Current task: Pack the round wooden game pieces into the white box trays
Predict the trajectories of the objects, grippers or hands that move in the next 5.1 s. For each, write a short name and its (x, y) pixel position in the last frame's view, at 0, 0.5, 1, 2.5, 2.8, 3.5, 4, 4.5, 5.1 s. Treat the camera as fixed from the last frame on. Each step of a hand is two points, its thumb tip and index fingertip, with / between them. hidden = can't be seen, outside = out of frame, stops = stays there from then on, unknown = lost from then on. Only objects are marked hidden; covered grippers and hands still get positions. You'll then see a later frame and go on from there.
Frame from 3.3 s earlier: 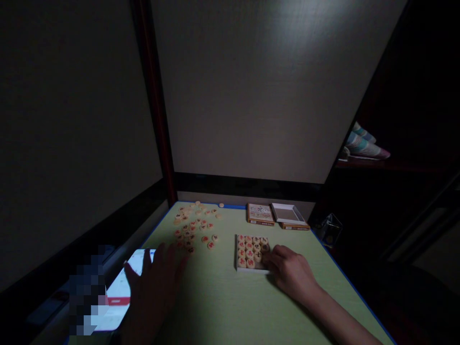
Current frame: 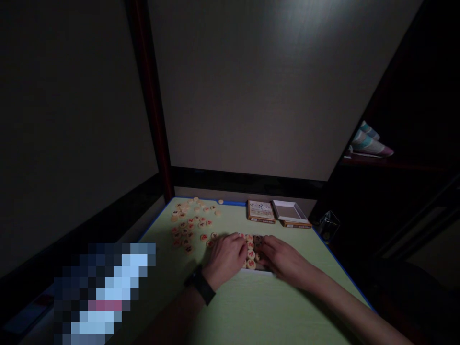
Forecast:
left hand: (244, 244)/(244, 251) (244, 245)/(244, 252) (245, 245)/(244, 252) (186, 223)/(184, 228) (188, 221)/(187, 227) (180, 223)/(182, 224) (188, 227)/(187, 225) (186, 256)/(191, 244) (193, 253)/(193, 249)
right hand: (261, 260)/(259, 258) (262, 261)/(264, 257) (272, 260)/(266, 257) (275, 235)/(271, 235) (275, 236)/(271, 236) stops

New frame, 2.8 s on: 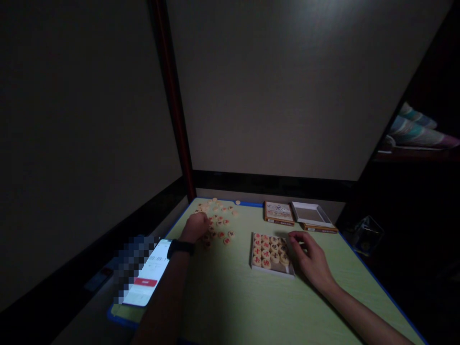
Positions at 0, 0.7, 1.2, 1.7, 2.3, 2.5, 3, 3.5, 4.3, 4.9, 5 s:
left hand: (207, 219)/(207, 225) (200, 220)/(202, 221) (208, 224)/(207, 223) (205, 251)/(210, 241) (211, 248)/(212, 245) (211, 246)/(211, 243) (203, 240)/(203, 238) (212, 247)/(214, 243) (211, 237)/(215, 233) (211, 237)/(215, 239) (211, 237)/(214, 238)

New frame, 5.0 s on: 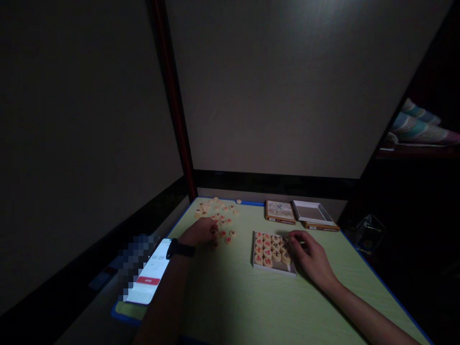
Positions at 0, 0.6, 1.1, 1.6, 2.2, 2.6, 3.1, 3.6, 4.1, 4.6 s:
round wooden game piece: hidden (245, 224) (272, 240) (280, 244) (284, 243) (282, 246) (280, 249) (278, 253) (276, 256) (277, 258)
round wooden game piece: hidden hidden hidden (263, 237) (268, 239) (274, 248) (279, 250) (280, 250) (278, 254) (278, 256)
left hand: (213, 236)/(216, 237) (244, 228)/(242, 222) (276, 247)/(274, 242) (272, 241)/(265, 239) (267, 235)/(271, 238) (277, 248)/(277, 246) (281, 249)/(279, 245) (277, 245)/(281, 242) (278, 252)/(278, 243) (279, 254)/(274, 243)
right hand: (291, 237)/(288, 238) (289, 244)/(285, 238) (280, 252)/(273, 242) (282, 247)/(273, 240) (281, 246)/(278, 241) (279, 252)/(270, 238) (279, 252)/(272, 241) (277, 254)/(277, 241) (275, 259)/(275, 244) (275, 261)/(273, 245)

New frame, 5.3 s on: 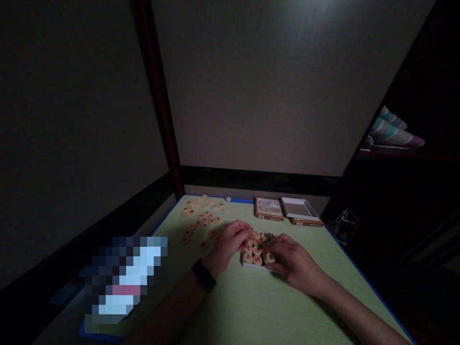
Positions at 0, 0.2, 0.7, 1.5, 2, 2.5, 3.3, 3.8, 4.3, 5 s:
round wooden game piece: hidden hidden hidden hidden hidden hidden hidden (249, 240) (268, 258) (272, 247)
left hand: (254, 232)/(250, 232) (255, 232)/(252, 233) (256, 233)/(252, 233) (257, 234)/(253, 235) (230, 209)/(228, 211) (205, 244)/(202, 241) (199, 233)/(201, 236) (248, 245)/(252, 239) (270, 271)/(273, 246) (209, 225)/(215, 224)
right hand: (266, 266)/(262, 254) (265, 267)/(263, 259) (266, 266)/(268, 255) (270, 271)/(267, 262) (269, 268)/(266, 255) (274, 247)/(271, 251) (274, 247)/(272, 251) (273, 251)/(266, 240) (271, 263)/(259, 251) (276, 252)/(267, 243)

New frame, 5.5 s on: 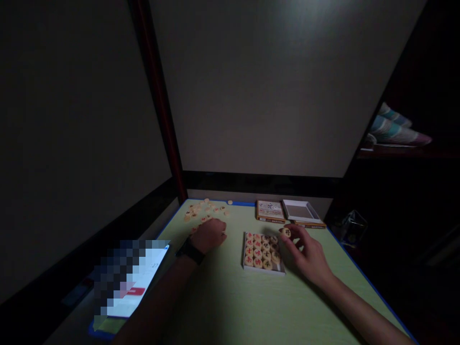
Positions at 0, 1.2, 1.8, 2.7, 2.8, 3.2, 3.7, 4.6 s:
round wooden game piece: (286, 233) (283, 236) (283, 237) (279, 263) (278, 264) (277, 265) stops
right hand: (283, 236)/(283, 229) (280, 239)/(280, 234) (279, 241)/(279, 235) (278, 280)/(274, 263) (278, 280)/(274, 262) (278, 278)/(274, 262) (284, 243)/(286, 239) (267, 218)/(264, 210)

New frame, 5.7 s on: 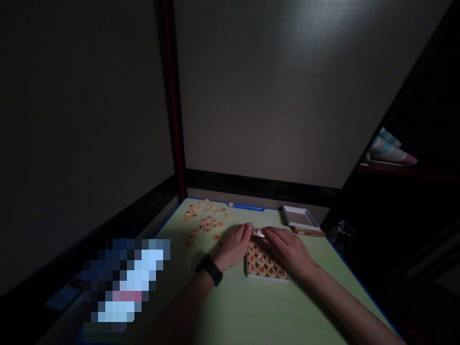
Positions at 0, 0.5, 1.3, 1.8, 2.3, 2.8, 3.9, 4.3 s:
printed Chinese chess box lid: (262, 233) (268, 226) (276, 243) (272, 258) (269, 260) (267, 259) (267, 259) (264, 252)
white box tray filled with pieces: (266, 261) (266, 261) (266, 261) (266, 261) (266, 261) (266, 261) (266, 261) (264, 273)
left hand: (249, 226)/(255, 230) (248, 231)/(251, 232) (256, 232)/(258, 225) (256, 242)/(254, 240) (254, 242)/(251, 245) (247, 241)/(249, 237) (252, 280)/(254, 241) (253, 271)/(254, 237)
right hand: (266, 241)/(259, 232) (269, 228)/(272, 210) (294, 245)/(285, 235) (282, 248)/(278, 234) (277, 247)/(274, 239) (275, 244)/(271, 239) (278, 280)/(268, 242) (275, 275)/(266, 246)

